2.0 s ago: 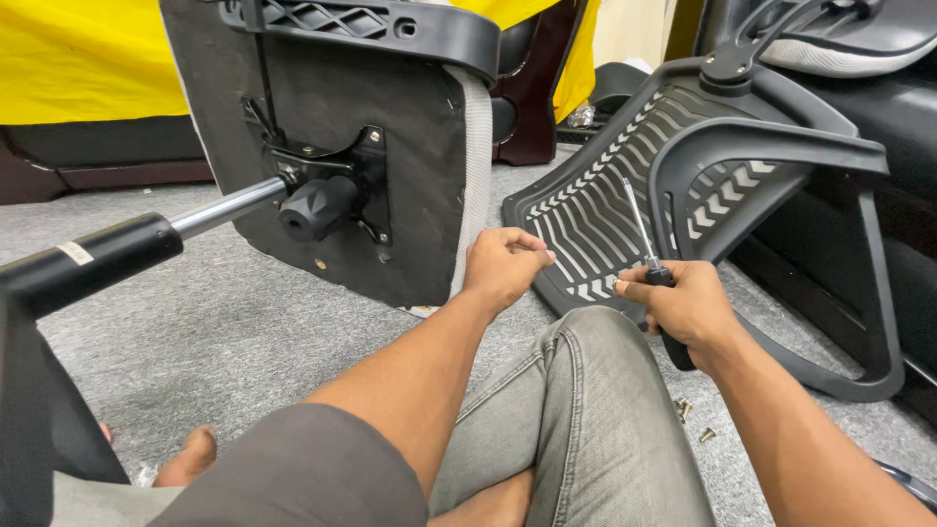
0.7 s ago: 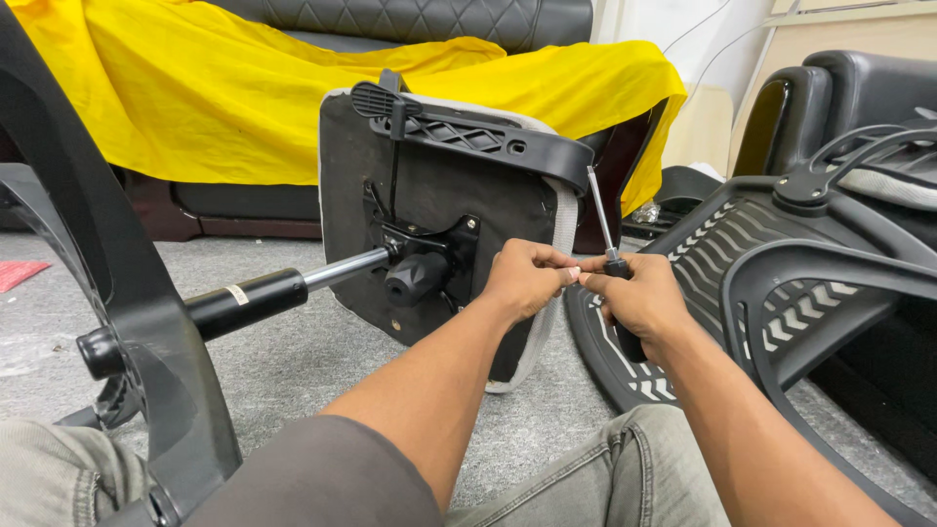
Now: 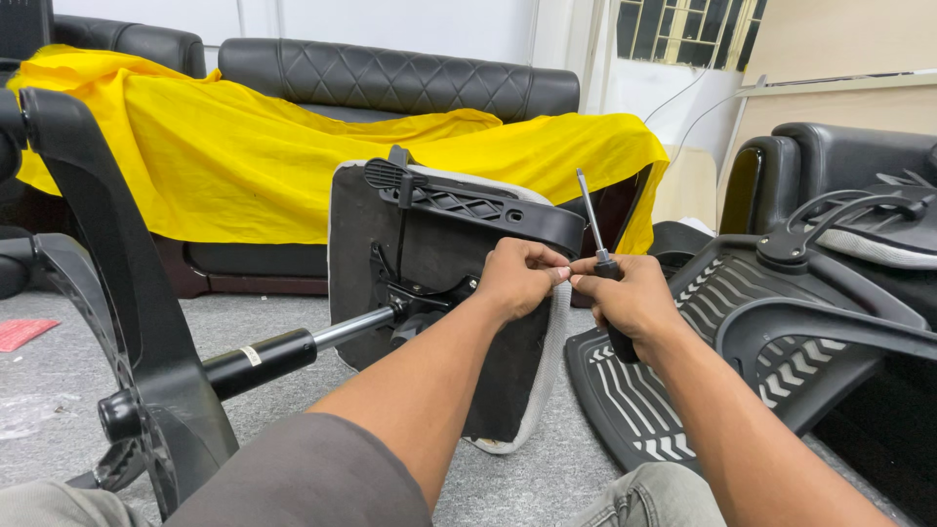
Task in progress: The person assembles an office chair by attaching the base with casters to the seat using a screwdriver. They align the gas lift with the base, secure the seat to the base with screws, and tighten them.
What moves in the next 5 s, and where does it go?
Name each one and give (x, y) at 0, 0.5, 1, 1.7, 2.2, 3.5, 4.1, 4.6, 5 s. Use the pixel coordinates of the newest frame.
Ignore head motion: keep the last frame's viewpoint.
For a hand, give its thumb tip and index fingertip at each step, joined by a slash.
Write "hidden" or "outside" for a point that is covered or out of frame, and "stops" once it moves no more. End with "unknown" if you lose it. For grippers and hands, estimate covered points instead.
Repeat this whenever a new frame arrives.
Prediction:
black-handled screwdriver: (605, 265) (601, 250) (584, 238) (584, 242) (579, 245) (579, 218) (582, 220) (584, 220) (584, 230)
office chair seat with wheeled base: (398, 312) (398, 312) (398, 312) (401, 290) (399, 300) stops
small metal screw: hidden hidden (522, 221) (431, 244) hidden hidden hidden hidden hidden
left hand: (567, 271)/(566, 266) (533, 253)/(535, 245) (511, 224)/(519, 220) (428, 233)/(426, 241) (332, 304)/(324, 311) (352, 304)/(343, 311) (371, 288)/(359, 290) (390, 273)/(381, 282) (389, 265)/(385, 277)
right hand: (574, 279)/(570, 277) (565, 253)/(590, 247) (551, 227)/(593, 227) (548, 223)/(566, 254) (543, 226)/(557, 258) (544, 220)/(563, 205) (546, 220)/(563, 210) (549, 222)/(564, 210) (551, 223)/(583, 212)

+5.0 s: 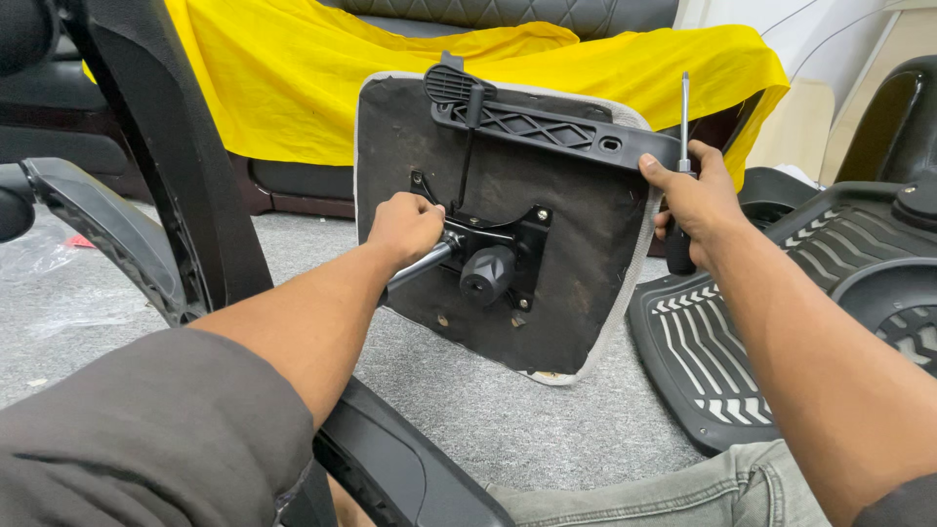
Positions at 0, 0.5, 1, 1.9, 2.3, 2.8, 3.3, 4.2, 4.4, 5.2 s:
black-handled screwdriver: (684, 173) (689, 215) (657, 249) (628, 266) (610, 264) (611, 261) (669, 266) (674, 371) (694, 384) (733, 449)
office chair seat with wheeled base: (448, 244) (451, 251) (451, 251) (450, 263) (440, 270) (453, 255) (494, 262) (512, 248) (524, 252) (506, 251)
left hand: (440, 207)/(435, 221) (465, 195)/(453, 215) (384, 250)/(390, 283) (330, 326)/(338, 357) (315, 321)/(331, 358) (421, 234)/(417, 275) (483, 111)/(484, 146) (700, 126)/(667, 148) (733, 129)/(698, 146) (887, 221)/(855, 228)
right hand: (643, 163)/(683, 150) (639, 219)/(664, 216) (615, 261)/(630, 256) (588, 277)/(597, 270) (570, 278)/(580, 271) (570, 275)/(578, 274) (624, 258)/(621, 264) (637, 284)/(634, 306) (653, 298)/(649, 326) (677, 362)/(683, 338)

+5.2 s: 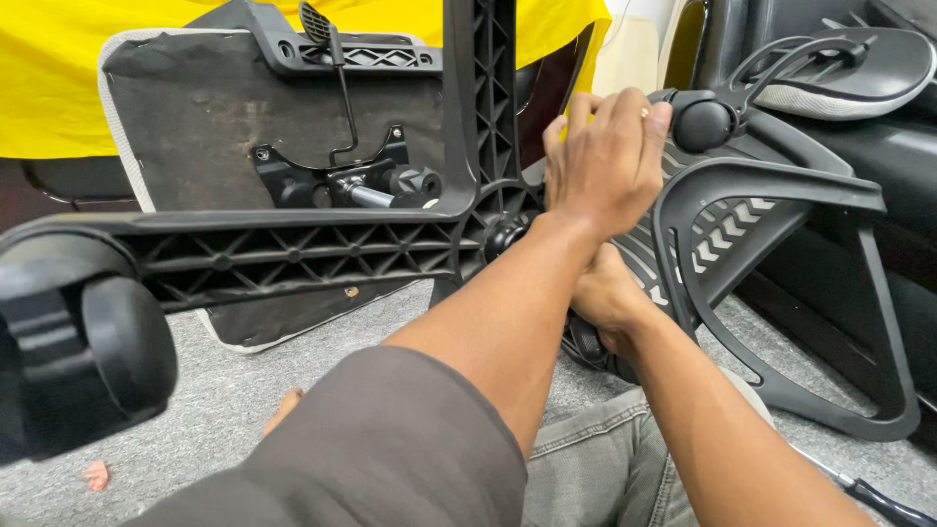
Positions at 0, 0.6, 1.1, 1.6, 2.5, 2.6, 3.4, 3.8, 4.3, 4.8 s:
black-handled screwdriver: (583, 334) (602, 314) (619, 185) (584, 169) (589, 208) (593, 218) (521, 173) (447, 129) (405, 116) (393, 53)
office chair seat with wheeled base: (366, 195) (374, 189) (363, 189) (356, 181) (383, 208) (396, 217) (399, 216) (370, 207) (358, 186) (358, 186)
small metal screw: (644, 111) (672, 45) outside hidden hidden hidden hidden hidden hidden hidden
left hand: (662, 109)/(647, 122) (697, 57)/(677, 65) outside outside/(265, 20) (348, 159)/(363, 217) (366, 178)/(376, 234) (365, 235)/(376, 295) (349, 225)/(365, 278) (342, 99)/(345, 106) (328, 46)/(320, 46)
right hand: (530, 269)/(536, 249) (561, 275)/(571, 262) (568, 179)/(583, 186) (502, 174)/(551, 159) (513, 214)/(549, 217) (515, 223)/(549, 228) (484, 191)/(515, 200) (452, 163)/(438, 143) (404, 148)/(396, 106) (376, 51)/(371, 76)

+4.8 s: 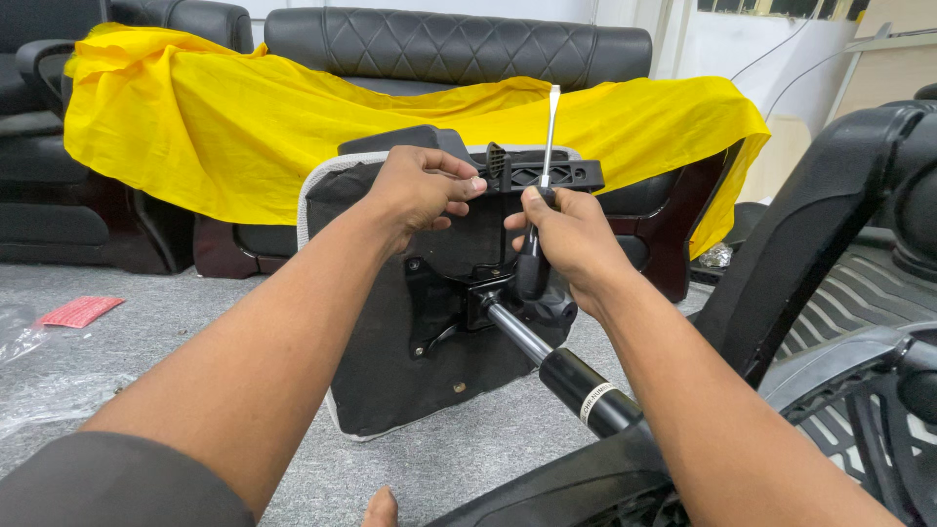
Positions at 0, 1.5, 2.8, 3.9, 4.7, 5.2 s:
black-handled screwdriver: (543, 193) (527, 187) (511, 200) (513, 192) (507, 192) (513, 202)
small metal screw: hidden (490, 197) (476, 195) (473, 189) stops
left hand: (485, 186)/(475, 183) (471, 206)/(426, 116) (467, 212)/(438, 119) (472, 204)/(439, 121) stops
right hand: (528, 192)/(518, 211) (494, 202)/(494, 204) (480, 201)/(482, 199) (480, 190)/(484, 185) (469, 192)/(472, 190) (472, 189)/(477, 199)

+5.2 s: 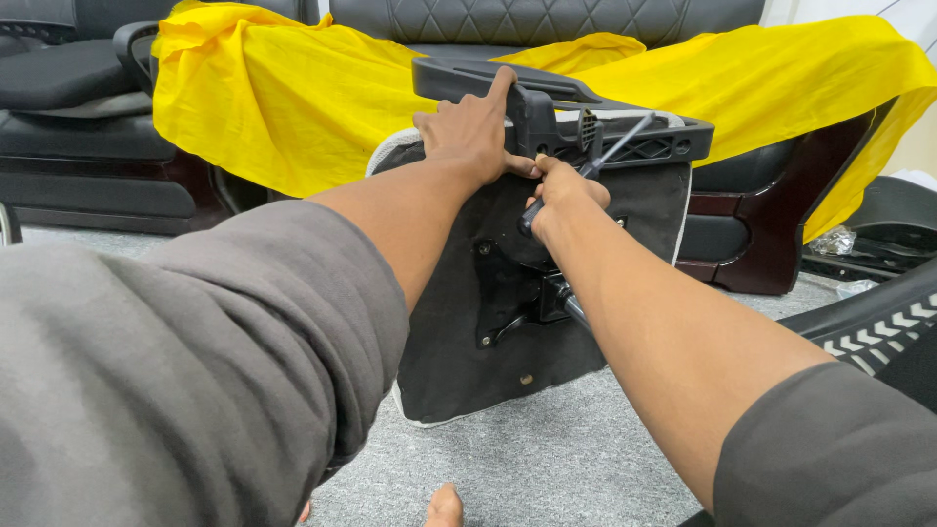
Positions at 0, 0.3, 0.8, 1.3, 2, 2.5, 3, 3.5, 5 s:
black-handled screwdriver: (586, 173) (590, 172) (590, 171) (594, 171) (565, 190) (580, 231) (584, 220) (581, 218) (580, 190)
right hand: (539, 159)/(545, 170) (542, 148)/(551, 170) (541, 152)/(547, 165) (564, 184)/(559, 190) (555, 216)/(575, 203) (590, 261)/(605, 237) (593, 252)/(606, 233) (584, 248)/(599, 221) (595, 218)/(592, 194)

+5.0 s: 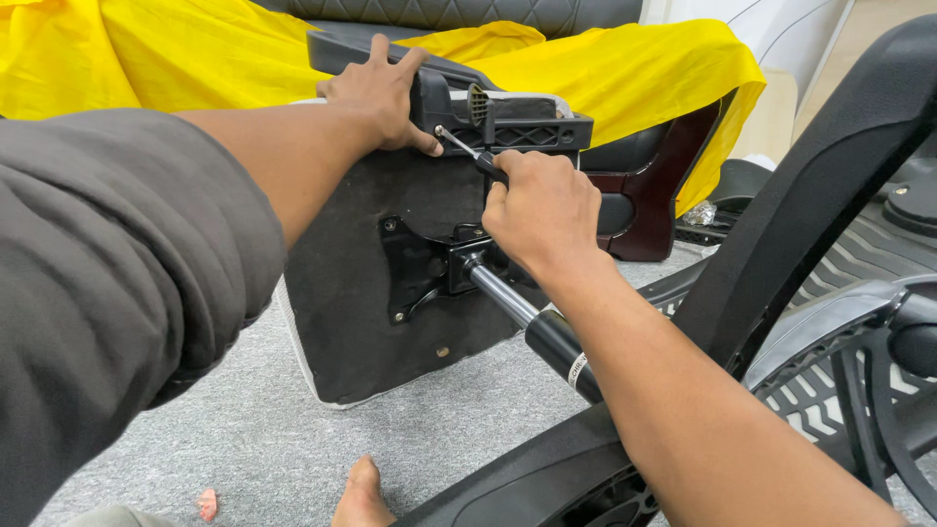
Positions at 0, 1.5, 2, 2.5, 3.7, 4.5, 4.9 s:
black-handled screwdriver: (486, 161) (487, 130) (488, 148) (492, 151) (489, 156) (488, 139) (488, 137)
right hand: (501, 188)/(498, 165) (501, 124)/(515, 105) (501, 160)/(512, 142) (510, 150)/(519, 149) (510, 176)/(524, 155) (511, 133)/(526, 149) (512, 139)/(527, 136)

